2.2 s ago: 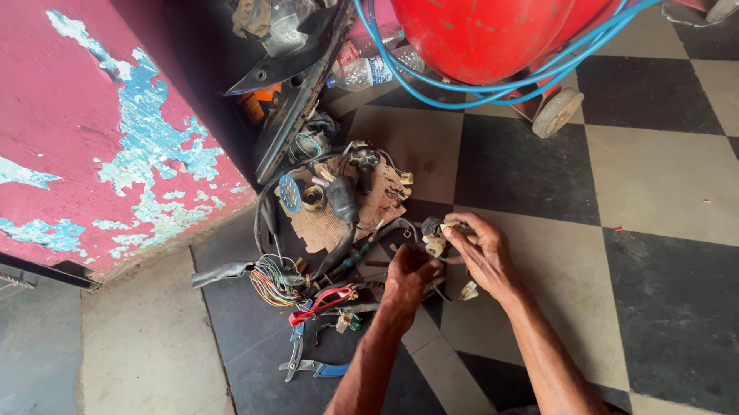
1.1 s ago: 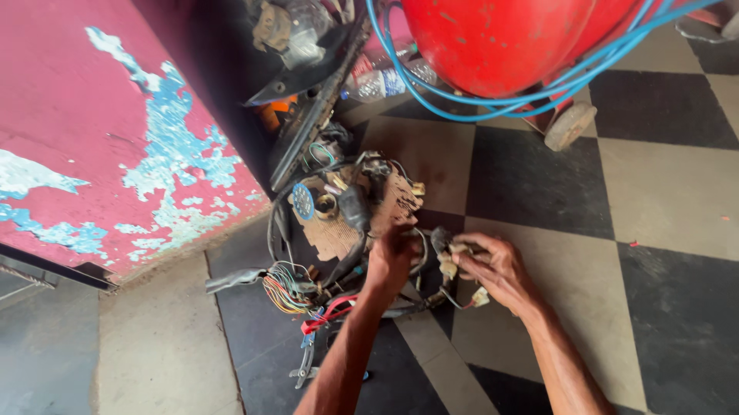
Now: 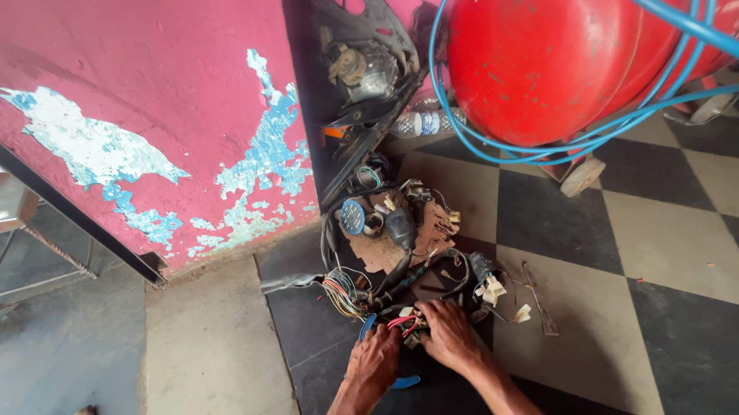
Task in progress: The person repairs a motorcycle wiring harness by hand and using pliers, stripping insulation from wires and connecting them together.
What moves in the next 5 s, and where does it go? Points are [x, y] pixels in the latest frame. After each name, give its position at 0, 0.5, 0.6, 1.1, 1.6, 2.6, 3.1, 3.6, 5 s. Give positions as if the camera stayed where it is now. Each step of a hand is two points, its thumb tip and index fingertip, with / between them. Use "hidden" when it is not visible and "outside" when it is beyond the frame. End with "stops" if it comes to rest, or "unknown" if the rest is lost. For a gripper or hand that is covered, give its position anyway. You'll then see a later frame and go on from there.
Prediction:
left hand: [389, 354]/[392, 340] [376, 348]/[381, 323] [360, 335]/[373, 313] [350, 336]/[341, 294] [355, 338]/[340, 293] [364, 345]/[340, 294] [358, 340]/[340, 293] [344, 325]/[338, 290] [361, 343]/[341, 291]
right hand: [423, 334]/[422, 303] [422, 339]/[418, 316] stops

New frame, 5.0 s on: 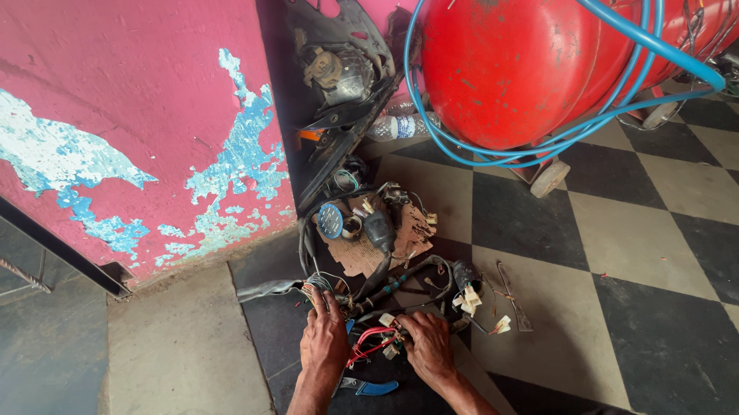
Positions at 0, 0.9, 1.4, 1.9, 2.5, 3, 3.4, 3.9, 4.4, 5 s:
left hand: [346, 344]/[324, 292] [337, 331]/[321, 288] [351, 346]/[322, 292] [341, 323]/[342, 291] [359, 320]/[367, 291] [351, 328]/[351, 305] [339, 316]/[313, 285] [334, 309]/[325, 307] [338, 309]/[330, 303] [343, 310]/[333, 302]
right hand: [406, 341]/[397, 320] [407, 341]/[397, 319] [407, 342]/[398, 318] [406, 340]/[398, 318] [381, 287]/[385, 267] [367, 326]/[364, 304] [356, 309]/[363, 310] [360, 320]/[361, 303] stops

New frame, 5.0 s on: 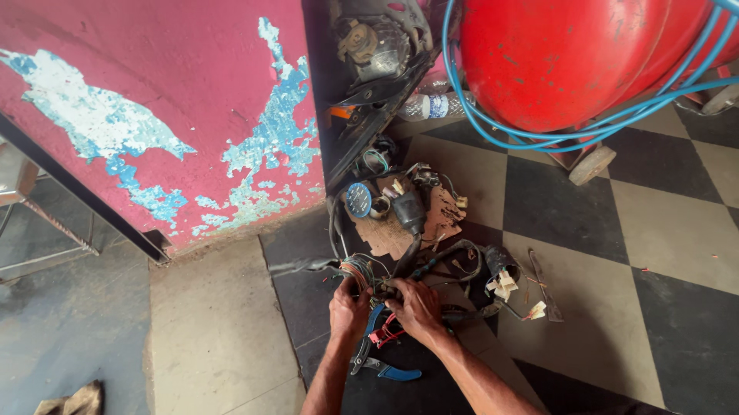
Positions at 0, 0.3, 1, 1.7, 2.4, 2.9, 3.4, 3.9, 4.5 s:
left hand: [370, 286]/[361, 278] [374, 286]/[368, 277] [381, 286]/[374, 276] [381, 284]/[377, 272] [377, 285]/[377, 274] [377, 285]/[375, 272] [387, 289]/[376, 281] [383, 285]/[378, 274] [384, 287]/[378, 275]
right hand: [387, 301]/[391, 284] [388, 302]/[388, 284] [398, 268]/[397, 272] [386, 273]/[387, 272] [397, 274]/[395, 272] [396, 288]/[396, 284] [389, 289]/[392, 284] [397, 285]/[398, 284] [389, 286]/[390, 282]

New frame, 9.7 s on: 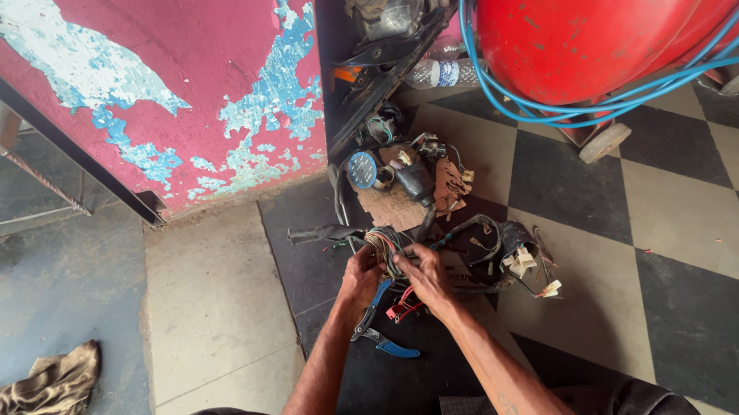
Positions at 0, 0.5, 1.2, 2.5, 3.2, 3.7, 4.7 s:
right hand: [393, 257]/[397, 261] [397, 256]/[401, 257] [384, 251]/[397, 227] [402, 255]/[402, 244] [401, 253]/[402, 245] [397, 255]/[401, 243] [395, 265]/[397, 256]

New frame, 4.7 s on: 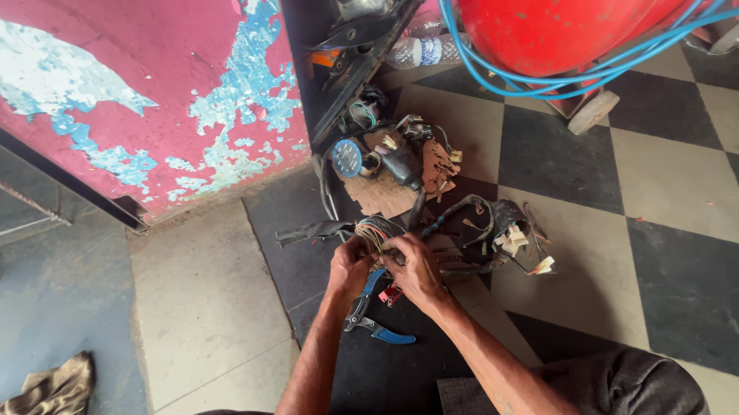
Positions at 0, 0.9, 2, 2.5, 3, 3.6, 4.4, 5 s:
left hand: [374, 257]/[373, 251] [379, 251]/[373, 246] [375, 260]/[374, 247] [381, 287]/[389, 271] [387, 258]/[385, 252] [377, 291]/[374, 270] [353, 261]/[356, 268] [323, 245]/[313, 234]
right hand: [382, 257]/[384, 248] [387, 243]/[390, 248] [412, 231]/[410, 226] [399, 284]/[400, 269] [434, 204]/[430, 208] [428, 250]/[439, 234] [429, 268]/[430, 254] [429, 285]/[431, 271]

